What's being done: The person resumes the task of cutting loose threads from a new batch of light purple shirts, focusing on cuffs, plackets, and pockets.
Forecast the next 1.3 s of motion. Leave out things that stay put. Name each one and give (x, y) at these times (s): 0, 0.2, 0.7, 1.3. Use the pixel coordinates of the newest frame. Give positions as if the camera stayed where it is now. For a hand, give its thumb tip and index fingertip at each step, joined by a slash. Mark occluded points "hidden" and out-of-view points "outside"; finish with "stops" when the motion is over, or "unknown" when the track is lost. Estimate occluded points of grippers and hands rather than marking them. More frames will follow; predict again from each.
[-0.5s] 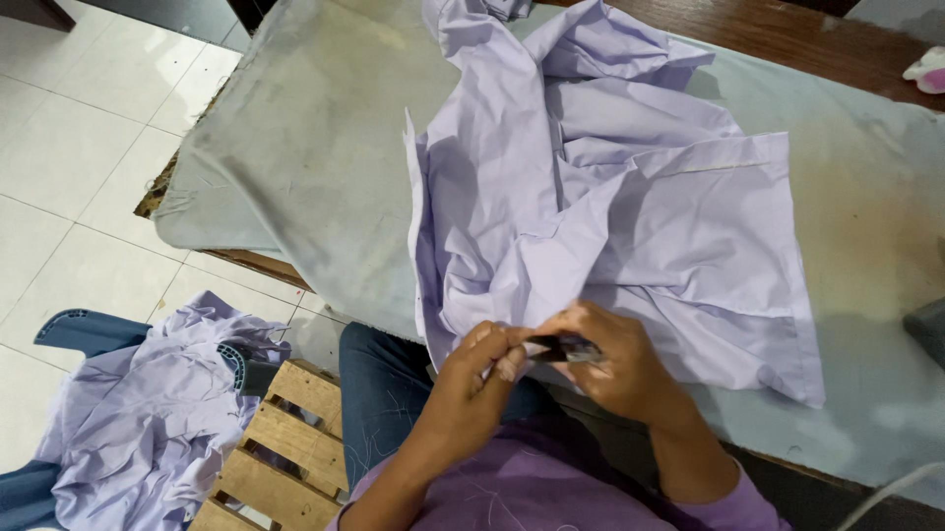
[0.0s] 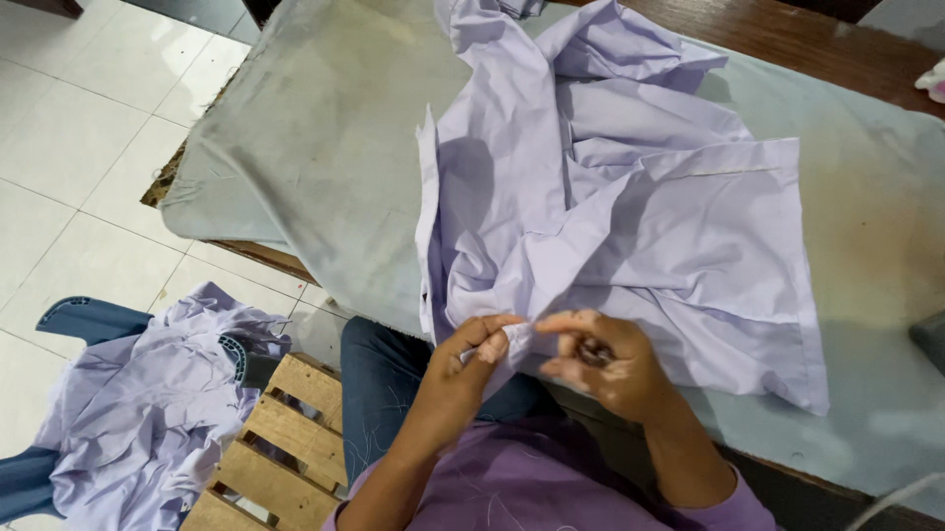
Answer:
black thread snips: (594, 351) (573, 336) (556, 346) (551, 358)
left hand: (502, 338)/(526, 323) (521, 356)/(532, 331) (497, 341)/(509, 319) (507, 354)/(522, 330)
right hand: (550, 362)/(552, 330) (537, 333)/(539, 337) (541, 357)/(550, 365) (537, 364)/(542, 364)

